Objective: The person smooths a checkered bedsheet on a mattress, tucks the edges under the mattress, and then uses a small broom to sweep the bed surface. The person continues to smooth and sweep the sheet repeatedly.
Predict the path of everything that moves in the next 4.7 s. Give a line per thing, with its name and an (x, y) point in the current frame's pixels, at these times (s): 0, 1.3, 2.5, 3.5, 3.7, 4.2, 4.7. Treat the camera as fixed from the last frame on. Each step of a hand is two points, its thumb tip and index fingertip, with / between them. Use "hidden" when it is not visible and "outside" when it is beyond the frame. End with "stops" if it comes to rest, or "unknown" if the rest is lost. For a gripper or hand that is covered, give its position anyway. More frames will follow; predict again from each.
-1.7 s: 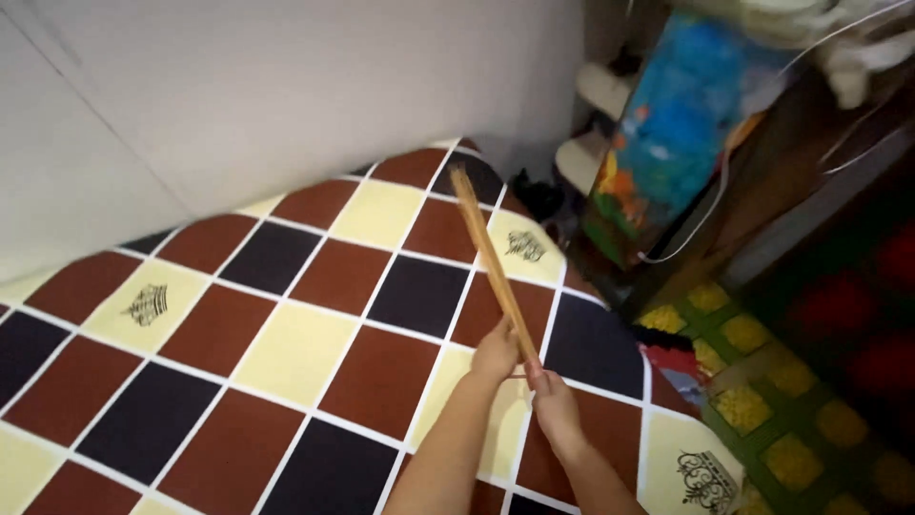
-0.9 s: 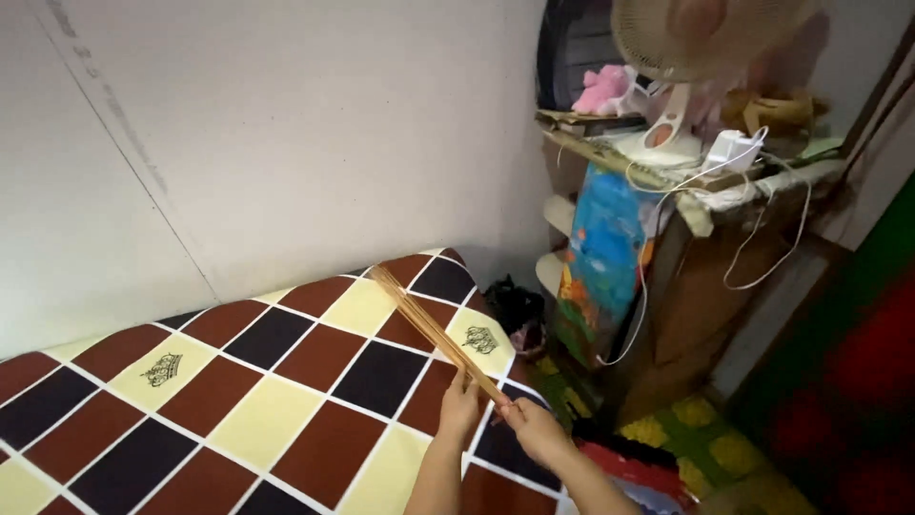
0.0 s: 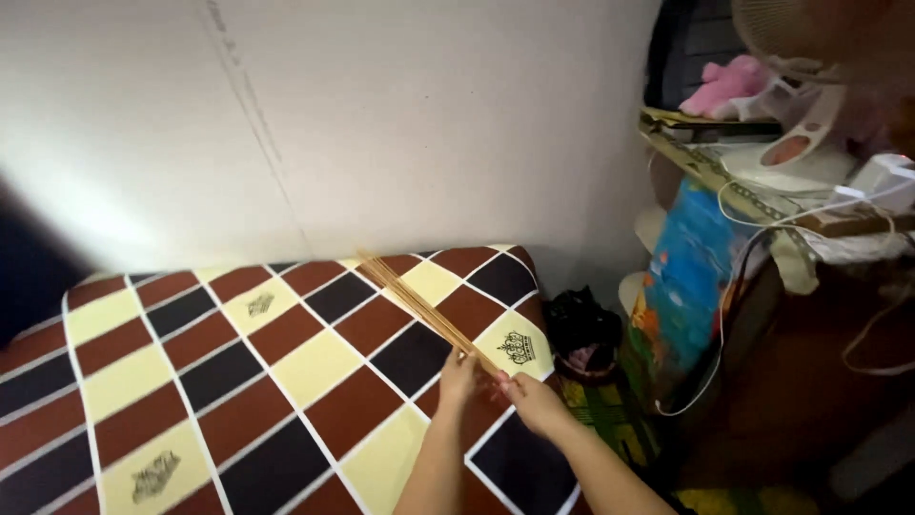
small stick broom: (433, 319) (432, 288) (370, 306) (447, 276) (426, 279) (485, 279) (489, 276)
left hand: (474, 356)/(464, 347) (479, 303)/(463, 298) (401, 314)/(395, 319) (434, 292)/(431, 302) (419, 306)/(415, 303) (463, 313)/(463, 315) (477, 323)/(474, 318)
right hand: (508, 386)/(510, 396) (501, 309)/(513, 331) (382, 309)/(376, 309) (442, 301)/(442, 301) (419, 303)/(420, 307) (480, 302)/(489, 289) (481, 298)/(489, 290)

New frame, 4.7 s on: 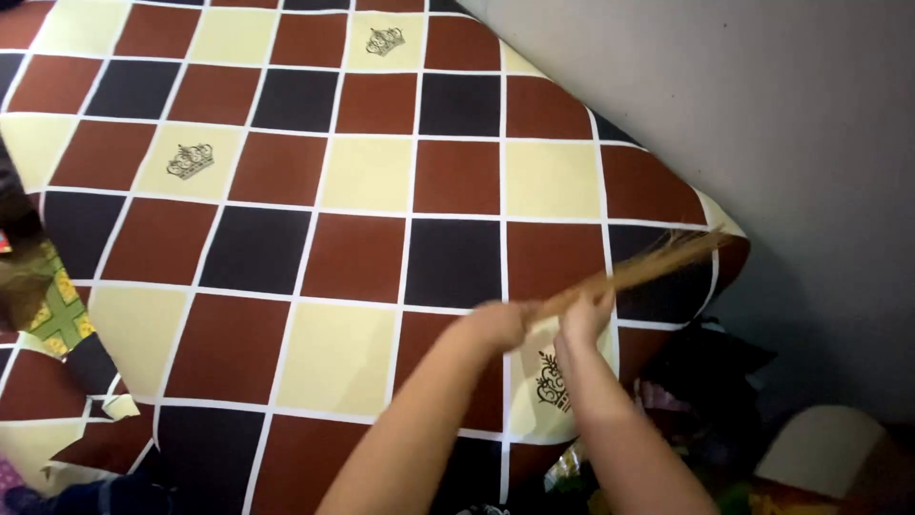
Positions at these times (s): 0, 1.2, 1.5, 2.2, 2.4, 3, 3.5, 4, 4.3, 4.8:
small stick broom: (618, 279) (448, 164) (494, 148) (445, 154) (365, 155) (435, 126) (441, 102) (341, 206) (400, 149) (324, 219)
left hand: (521, 334)/(535, 315) (494, 220)/(487, 206) (509, 218)/(499, 207) (465, 221)/(458, 218) (421, 211)/(416, 204) (455, 169)/(445, 168) (474, 158)/(464, 153) (429, 223)/(405, 227) (440, 207)/(427, 205) (341, 254)/(348, 258)
right hand: (579, 290)/(605, 285) (480, 198)/(479, 212) (504, 181)/(499, 188) (455, 190)/(461, 183) (408, 197)/(402, 195) (443, 152)/(446, 140) (463, 143)/(467, 133) (400, 212)/(389, 210) (420, 185)/(415, 180) (372, 246)/(366, 241)

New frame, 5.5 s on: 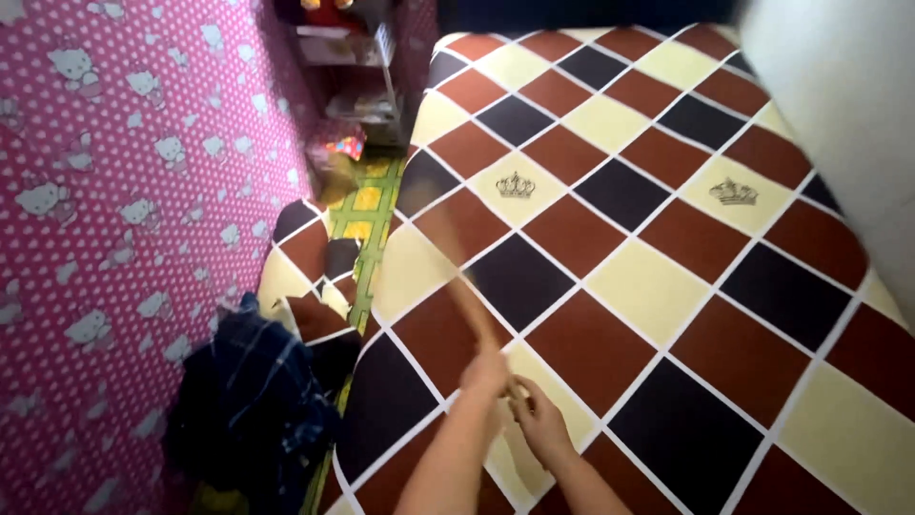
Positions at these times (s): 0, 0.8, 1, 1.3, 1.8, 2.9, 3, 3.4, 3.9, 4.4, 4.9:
small stick broom: (469, 303) (473, 378) (413, 408) (495, 441) (472, 450) outside outside outside outside outside outside
left hand: (504, 357)/(486, 347) (496, 442)/(481, 402) (458, 475)/(434, 428) outside/(481, 487) outside outside outside outside outside outside outside
right hand: (513, 402)/(513, 386) (499, 490)/(496, 473) outside/(463, 504) outside outside outside outside outside outside outside outside

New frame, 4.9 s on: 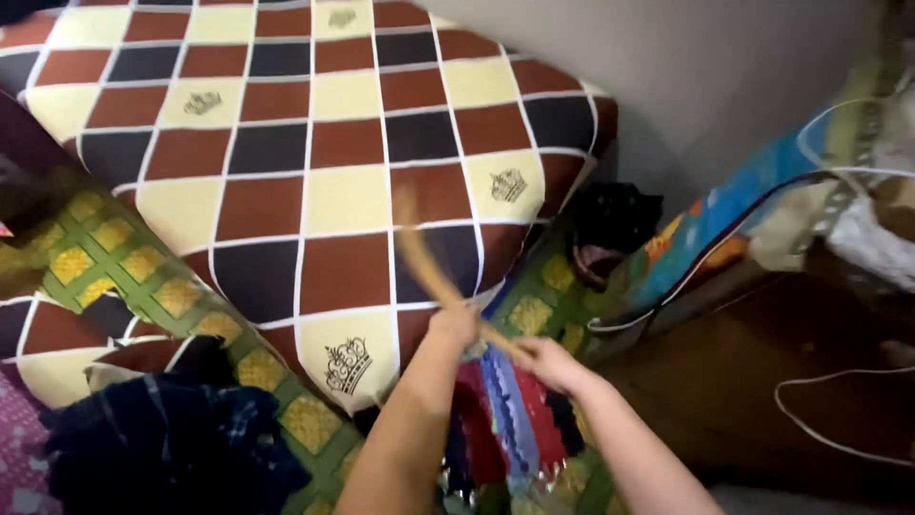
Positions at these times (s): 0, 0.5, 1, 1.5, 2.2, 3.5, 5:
small stick broom: (440, 286) (407, 379) (334, 292) (266, 312) (152, 229) (212, 140) (105, 107)
left hand: (474, 322)/(472, 318) (486, 375)/(476, 369) (410, 346)/(413, 328) (344, 350)/(343, 328) (230, 295)/(230, 262) (238, 178)/(242, 170) (146, 132)/(155, 134)
right hand: (514, 361)/(510, 344) (518, 412)/(502, 389) (441, 381)/(431, 354) (354, 367)/(348, 347) (239, 296)/(239, 272) (246, 184)/(256, 176) (146, 131)/(151, 122)

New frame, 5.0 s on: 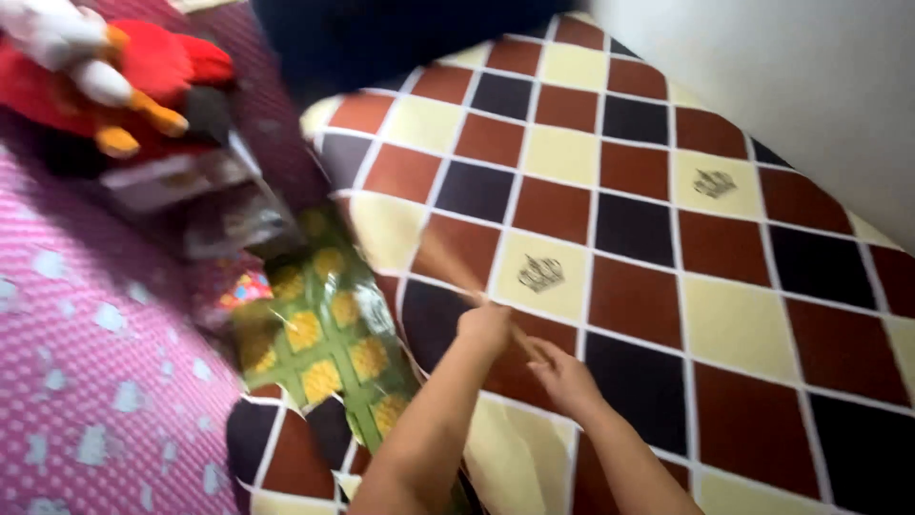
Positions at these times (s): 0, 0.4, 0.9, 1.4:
small stick broom: (469, 288) (407, 261) (354, 257) (364, 193)
left hand: (496, 322)/(499, 319) (450, 304)/(453, 298) (395, 261)/(401, 264) (399, 238)/(400, 229)
right hand: (529, 364)/(528, 340) (468, 333)/(464, 312) (408, 264)/(407, 255) (402, 244)/(404, 228)

